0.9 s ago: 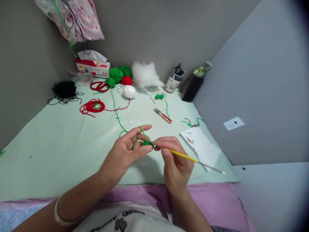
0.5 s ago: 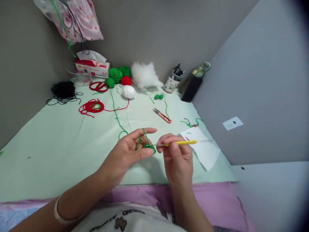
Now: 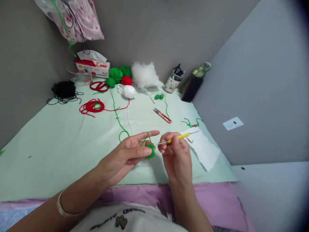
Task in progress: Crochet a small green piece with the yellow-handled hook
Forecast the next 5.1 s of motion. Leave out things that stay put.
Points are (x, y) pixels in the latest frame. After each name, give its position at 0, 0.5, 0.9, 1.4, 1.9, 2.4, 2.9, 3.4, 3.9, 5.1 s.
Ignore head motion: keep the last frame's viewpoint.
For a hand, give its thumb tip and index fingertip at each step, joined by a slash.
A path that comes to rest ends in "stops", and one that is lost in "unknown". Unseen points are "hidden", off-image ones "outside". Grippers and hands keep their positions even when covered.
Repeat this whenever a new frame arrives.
yellow-handled crochet hook: (178, 138) (180, 142) (178, 141) (176, 144) (180, 145) (178, 141) (184, 150) (192, 152) (185, 148) (188, 162)
small green crochet piece: (150, 151) (153, 146) (150, 149) (153, 149) (155, 147) (153, 149) (149, 148) (150, 147) (152, 148) (148, 147)
left hand: (155, 148)/(157, 131) (156, 142)/(156, 131) (155, 147)/(156, 128) (161, 148)/(158, 131) (155, 141)/(156, 129) (156, 148)/(156, 131) (150, 146)/(153, 131) (154, 143)/(156, 131) (156, 145)/(156, 132) (153, 146)/(150, 125)
right hand: (174, 134)/(167, 139) (169, 139)/(163, 140) (171, 138)/(163, 141) (167, 140)/(159, 143) (166, 141)/(163, 141) (169, 139)/(163, 141) (170, 146)/(162, 145) (175, 147)/(167, 146) (172, 145)/(165, 143) (167, 153)/(158, 149)

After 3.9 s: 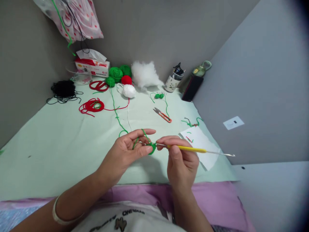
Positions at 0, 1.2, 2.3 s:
yellow-handled crochet hook: (185, 148) (188, 162) (183, 148)
left hand: (156, 146)/(155, 132) (152, 146)/(149, 124) (153, 142)/(157, 131)
right hand: (171, 145)/(165, 144) (166, 153)/(158, 149) (172, 143)/(164, 144)

